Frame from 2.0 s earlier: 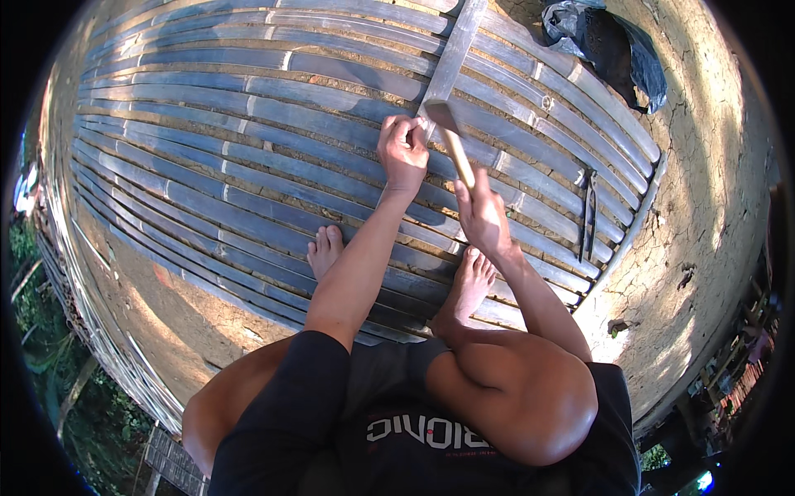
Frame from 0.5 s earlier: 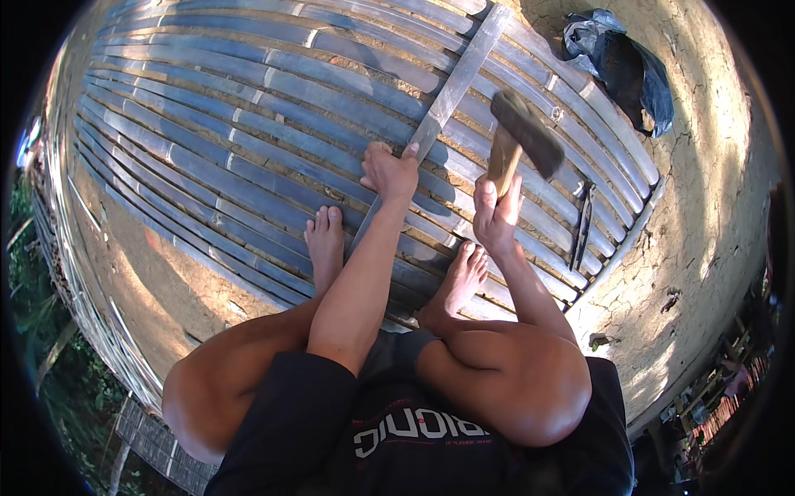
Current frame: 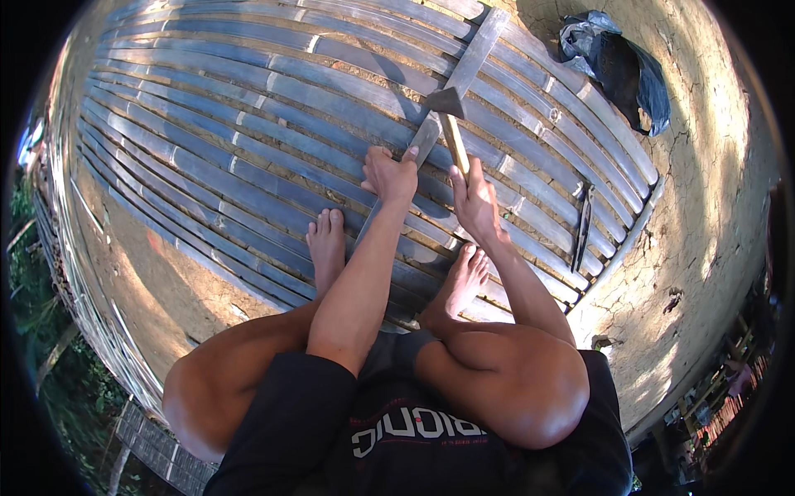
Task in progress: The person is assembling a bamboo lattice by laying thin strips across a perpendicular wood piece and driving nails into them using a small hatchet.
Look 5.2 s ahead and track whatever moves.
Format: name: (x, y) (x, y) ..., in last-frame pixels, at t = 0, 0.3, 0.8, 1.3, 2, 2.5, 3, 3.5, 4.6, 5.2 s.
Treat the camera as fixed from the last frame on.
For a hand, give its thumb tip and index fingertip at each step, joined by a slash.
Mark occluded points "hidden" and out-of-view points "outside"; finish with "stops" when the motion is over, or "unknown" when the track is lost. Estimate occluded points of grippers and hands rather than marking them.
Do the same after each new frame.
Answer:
small hatchet with wooden handle: (452, 131) (454, 139) (477, 141) (449, 144) (466, 131) (493, 144) (460, 130) (538, 196) (524, 213) (520, 209)
left hand: (413, 150)/(387, 153) (414, 152)/(390, 153) (416, 152)/(390, 153) (416, 157)/(391, 158) (415, 149)/(391, 148) (418, 155)/(393, 154) (415, 155)/(388, 153) (408, 121)/(412, 97) (403, 116)/(411, 96) (429, 116)/(448, 84)
right hand: (454, 172)/(464, 165) (455, 176)/(464, 167) (462, 179)/(471, 173) (451, 182)/(461, 176) (472, 167)/(482, 165) (473, 170)/(486, 169) (470, 167)/(483, 171) (531, 216)/(528, 230) (518, 237)/(512, 246) (508, 237)/(505, 245)

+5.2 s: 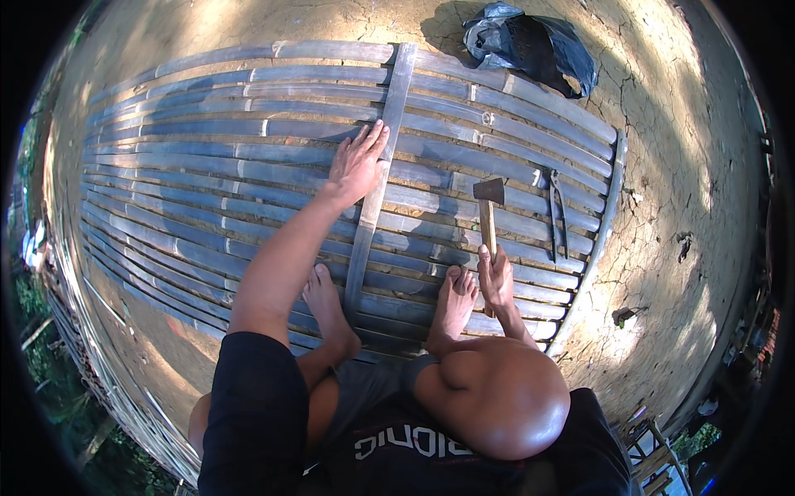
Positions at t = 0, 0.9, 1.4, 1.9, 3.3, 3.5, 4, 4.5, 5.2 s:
small hatchet with wooden handle: (488, 218) (505, 225) (509, 237) (509, 237) (509, 237) (509, 237) (505, 229) (492, 245) (476, 244)
small metal nail: hidden hidden hidden hidden (463, 263) (446, 252) (388, 224) (353, 208) hidden
left hand: (381, 163)/(387, 129) (370, 183)/(367, 151) (372, 192)/(366, 157) (378, 192)/(371, 160) (424, 234)/(430, 214) (437, 261)/(450, 245) (388, 226)/(394, 220) (350, 210)/(352, 202) (335, 208)/(338, 203)
right hand: (483, 247)/(486, 257) (511, 256)/(527, 242) (521, 244)/(532, 230) (528, 49)/(533, 44) (453, 256)/(451, 263) (449, 248)/(447, 255) (509, 256)/(526, 237) (488, 268)/(494, 256) (487, 271)/(498, 252)

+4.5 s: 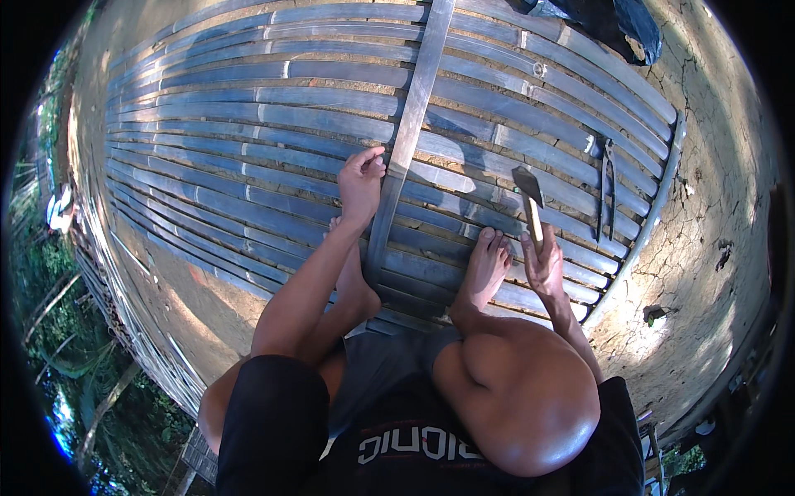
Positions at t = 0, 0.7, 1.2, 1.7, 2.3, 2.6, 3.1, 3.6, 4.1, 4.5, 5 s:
small hatchet with wooden handle: (533, 211) (516, 207) (523, 197) (531, 194) (535, 193) (537, 192) (539, 195) (537, 201) (569, 183) (489, 192) (425, 195)
small metal nail: (383, 155) hidden hidden hidden hidden hidden hidden hidden (400, 160) stops
left hand: (379, 157)/(382, 148) (362, 155)/(366, 149) (379, 156)/(383, 153) (379, 152)/(387, 146) (343, 140)/(352, 136) (315, 157)/(323, 151) (392, 190)/(395, 186) (384, 197)/(390, 191) (397, 157)/(399, 154) stops
right hand: (526, 235)/(534, 223) (524, 238)/(539, 220) (535, 226)/(547, 203) (537, 220)/(551, 201) (537, 218)/(553, 200) (536, 217)/(552, 200) (540, 221)/(555, 203) (539, 225)/(557, 205) (558, 217)/(570, 213) (473, 221)/(478, 225) (419, 225)/(434, 218)

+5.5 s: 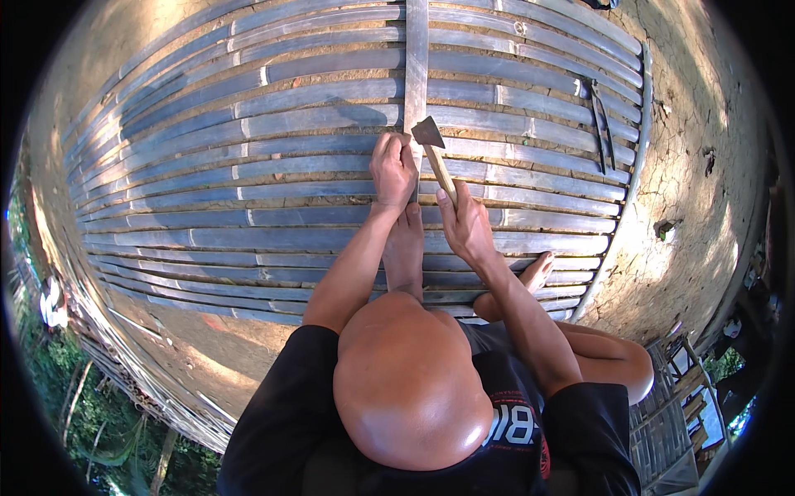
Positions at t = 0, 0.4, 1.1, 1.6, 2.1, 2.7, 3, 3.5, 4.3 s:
small hatchet with wooden handle: (437, 161) (440, 162) (470, 175) (451, 172) (485, 182) (473, 135) (485, 150) (463, 158) (454, 127)
small metal nail: hidden hidden hidden hidden hidden hidden hidden (398, 125) (429, 161)
left hand: (407, 146)/(408, 141) (408, 143)/(408, 139) (378, 150)/(378, 133) (375, 148)/(379, 134) (377, 147)/(382, 134) (392, 148)/(391, 129) (410, 135)/(409, 126) (398, 132)/(397, 124) (425, 163)/(414, 129)
right hand: (442, 194)/(452, 189) (441, 192)/(450, 186) (468, 201)/(473, 204) (453, 201)/(460, 196) (453, 199)/(461, 187) (468, 165)/(475, 170) (475, 177)/(484, 174) (461, 189)/(467, 192) (437, 156)/(437, 156)

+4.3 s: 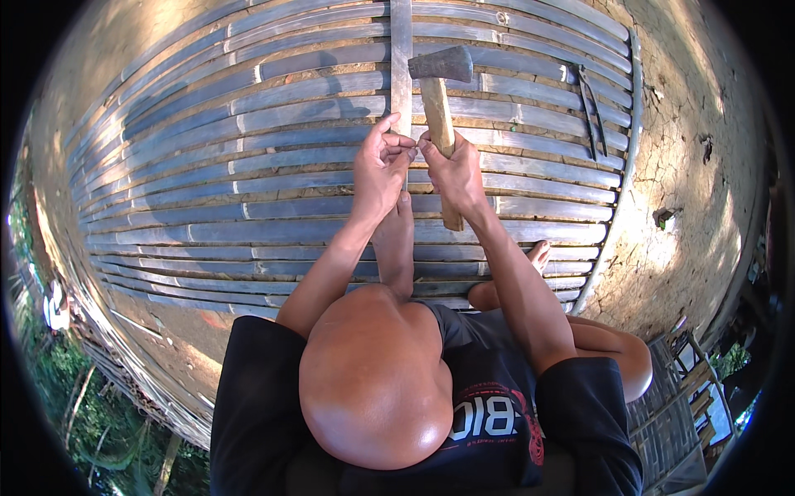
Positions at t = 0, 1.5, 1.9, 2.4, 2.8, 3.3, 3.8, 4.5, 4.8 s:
small hatchet with wooden handle: (439, 114) (425, 136) (428, 139) (434, 136) (460, 131) (440, 133) (454, 134) (460, 138) (439, 140)
small metal nail: (415, 148) (395, 119) (394, 123) (396, 120) (406, 137) (420, 163) (406, 151) (391, 129) (395, 129)
left hand: (411, 150)/(400, 118) (397, 120)/(381, 115) (396, 125)/(383, 125) (396, 125)/(386, 122) (397, 116)/(393, 118) (422, 176)/(420, 174) (405, 154)/(409, 148) (390, 131)/(390, 125) (394, 133)/(394, 128)
right hand: (422, 142)/(423, 143) (431, 165)/(444, 161) (432, 166)/(443, 162) (436, 164)/(447, 160) (454, 158)/(465, 161) (426, 157)/(428, 165) (437, 158)/(441, 166) (451, 160)/(455, 172) (439, 168)/(451, 174)

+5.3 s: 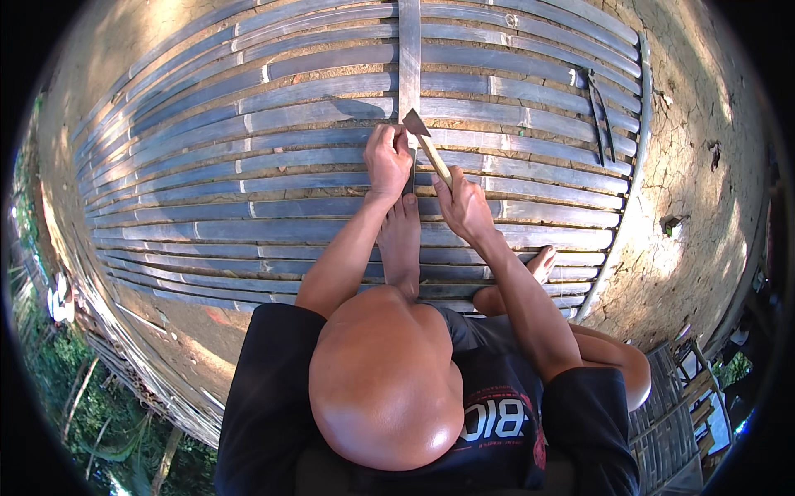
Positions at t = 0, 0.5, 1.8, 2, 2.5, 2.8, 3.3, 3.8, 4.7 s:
small hatchet with wooden handle: (429, 148) (428, 152) (439, 154) (441, 153) (454, 174) (453, 157) (438, 166) (437, 157) (444, 151)
left hand: (401, 135)/(400, 131) (405, 134)/(404, 130) (378, 140)/(377, 128) (376, 142)/(376, 129) (377, 140)/(378, 125) (379, 140)/(379, 125) (378, 141)/(375, 128) (381, 139)/(377, 128) (374, 137)/(378, 126)

